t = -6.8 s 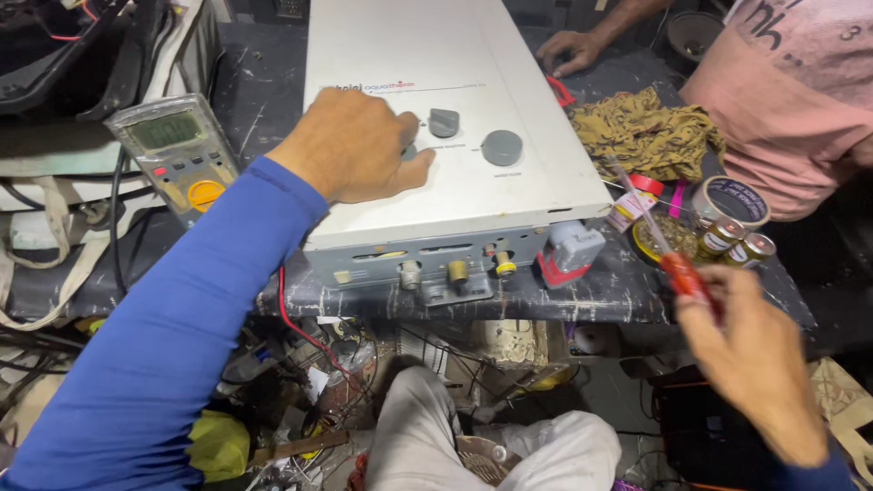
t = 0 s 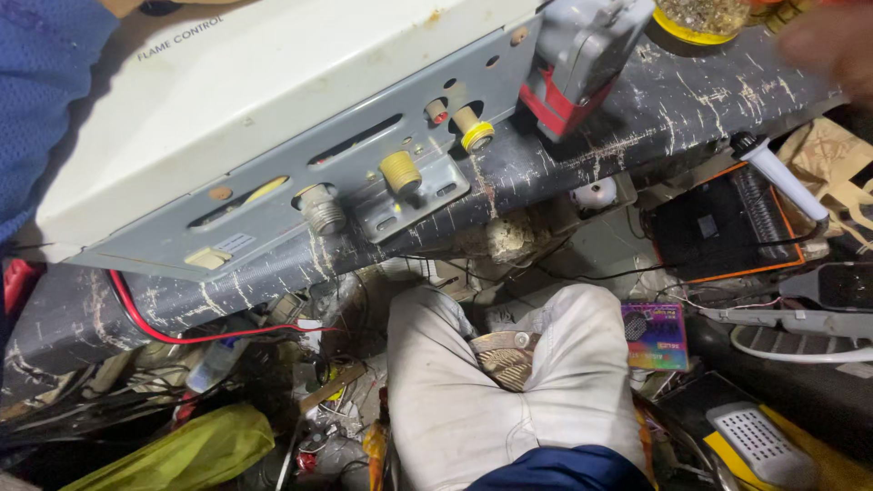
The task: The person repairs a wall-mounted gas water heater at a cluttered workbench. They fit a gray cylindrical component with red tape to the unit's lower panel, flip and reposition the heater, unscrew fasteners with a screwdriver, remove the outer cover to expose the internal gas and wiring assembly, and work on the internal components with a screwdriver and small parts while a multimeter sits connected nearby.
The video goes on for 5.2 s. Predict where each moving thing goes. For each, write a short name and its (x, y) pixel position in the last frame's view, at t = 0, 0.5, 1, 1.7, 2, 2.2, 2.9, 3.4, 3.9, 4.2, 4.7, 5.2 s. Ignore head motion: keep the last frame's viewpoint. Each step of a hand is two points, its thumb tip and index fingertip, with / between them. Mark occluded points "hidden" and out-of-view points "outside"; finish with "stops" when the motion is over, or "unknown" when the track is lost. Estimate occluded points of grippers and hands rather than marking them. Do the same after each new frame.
red-handled screwdriver: hidden (618, 39) (761, 133) (667, 249) (649, 264) (637, 293) (546, 348) (562, 353) (575, 405) (587, 391) (592, 402) (646, 264)

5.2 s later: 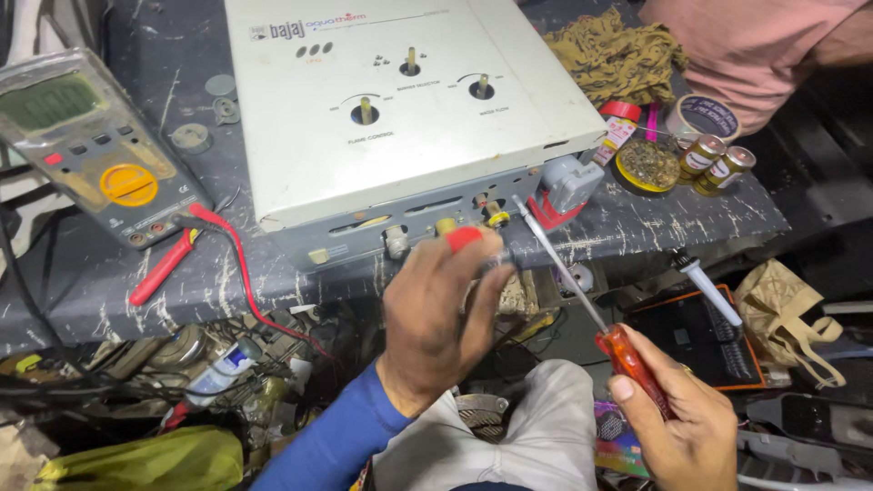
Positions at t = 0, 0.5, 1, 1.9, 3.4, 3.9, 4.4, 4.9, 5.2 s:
red-handled screwdriver: (607, 334) (616, 328) (640, 332) (664, 327) (614, 332) (643, 334) (606, 424) (548, 448) (501, 389)
left hand: (510, 266)/(504, 238) (559, 209)/(557, 183) (568, 221)/(568, 192) (586, 239)/(597, 229) (562, 229)/(565, 203) (560, 167)/(581, 178) (192, 189)/(181, 180) (217, 135)/(196, 123) (383, 256)/(340, 169)
right hand: (620, 385)/(630, 339) (615, 376)/(642, 325) (629, 391)/(649, 339) (668, 387)/(689, 332) (627, 319)/(590, 306) (606, 295)/(621, 293) (579, 448)/(573, 438) (533, 467)/(540, 421) (510, 449)/(521, 384)

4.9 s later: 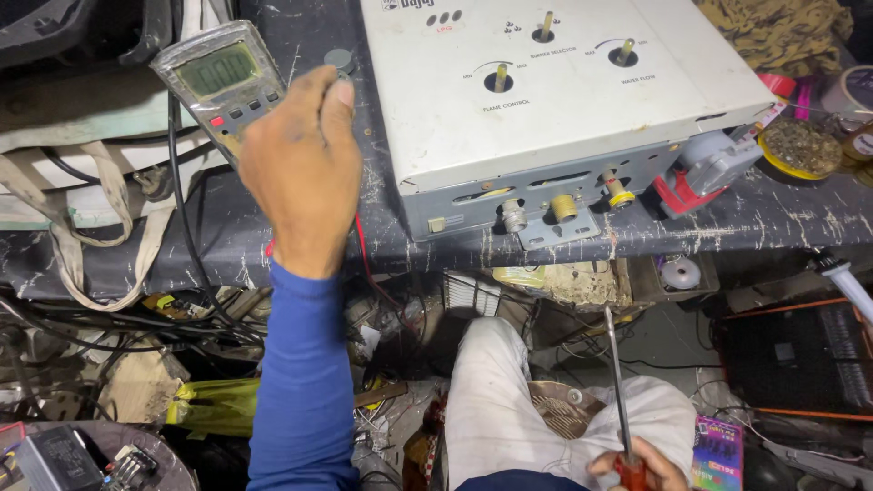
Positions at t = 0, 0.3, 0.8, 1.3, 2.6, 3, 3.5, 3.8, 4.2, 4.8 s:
red-handled screwdriver: (626, 443) (589, 376) (575, 354) (590, 366) (595, 354) (593, 358) (609, 357) (624, 353) (607, 356) (596, 360)
left hand: (351, 103)/(333, 92) (504, 228)/(475, 138) (513, 197)/(478, 132) (505, 191)/(488, 141) (563, 324)/(585, 294) (553, 310)/(558, 289) (567, 328)/(587, 293) (560, 324)/(577, 291) (553, 304)/(569, 272) (489, 201)/(505, 181)
right hand: (609, 459)/(618, 415) (596, 437)/(612, 374) (572, 412)/(586, 349) (627, 410)/(576, 366) (636, 451)/(641, 353) (643, 477)/(650, 365) (647, 473)/(659, 391) (669, 467)/(669, 405) (628, 460)/(664, 379) (566, 294)/(530, 305)

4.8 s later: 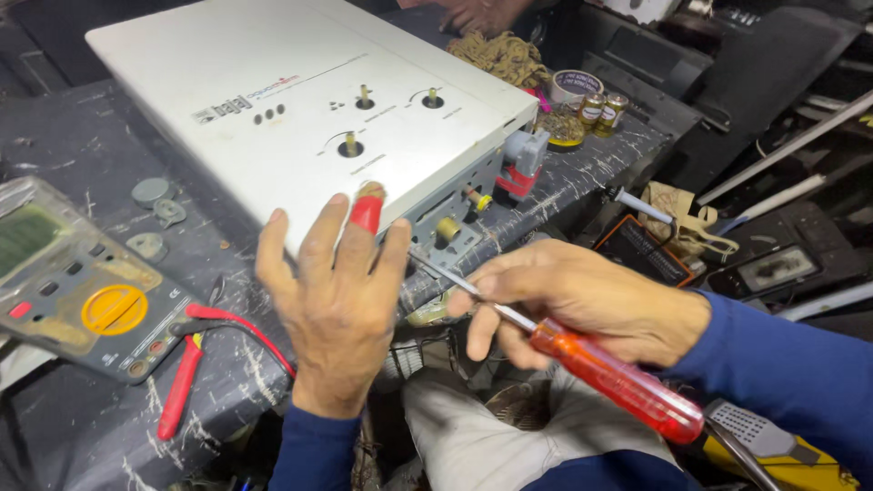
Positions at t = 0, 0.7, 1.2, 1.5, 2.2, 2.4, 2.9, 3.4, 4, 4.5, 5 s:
red-handled screwdriver: (543, 331) (639, 160) (533, 174) stops
white heater cover: (307, 89) (307, 89) (307, 89) (317, 89) (318, 46) (300, 13) outside (317, 1) outside outside outside
left hand: (392, 248)/(396, 226) (258, 268)/(240, 270) (220, 279)/(200, 264) (350, 250)/(255, 218) (304, 168)/(206, 152) (145, 119)/(118, 101) outside (269, 75)/(257, 42) outside outside outside
right hand: (494, 291)/(470, 319) (625, 123)/(624, 113) (503, 77)/(491, 75) (514, 122)/(480, 116) (518, 53)/(508, 23) outside outside outside (618, 109)/(600, 91) (557, 161)/(562, 171) (544, 156)/(555, 171)

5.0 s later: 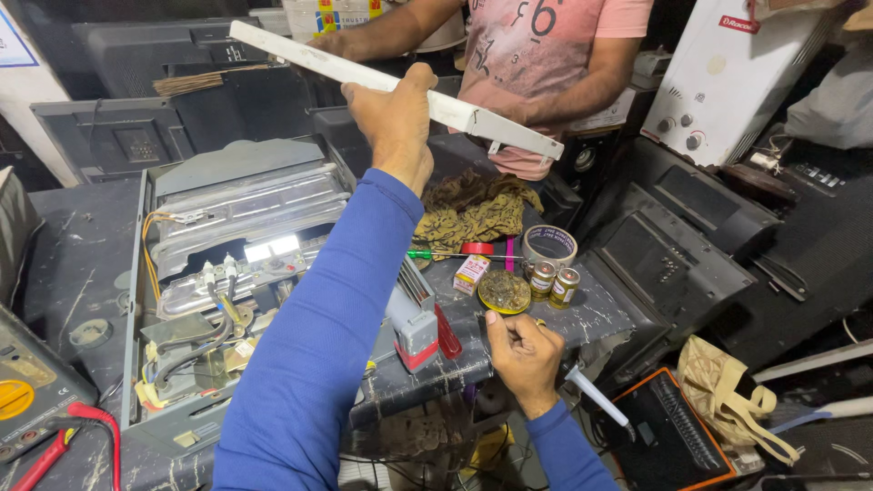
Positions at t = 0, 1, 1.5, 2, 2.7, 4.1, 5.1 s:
white heater cover: (396, 89) (262, 121) (161, 146) hidden hidden hidden hidden
gray metal water heater body: (252, 273) (252, 273) (252, 273) (277, 262) (284, 259) stops
left hand: (434, 54)/(377, 59) (27, 320)/(13, 294) (131, 428)/(109, 404) (275, 444)/(150, 398) (230, 440)/(195, 409) (257, 349)/(233, 328) (193, 348)/(192, 306)
right hand: (492, 313)/(504, 330) (499, 314)/(509, 328) (425, 371)/(469, 306) (433, 336)/(461, 303) (496, 327)/(505, 310) (508, 313)/(513, 313) (345, 336)/(334, 323)

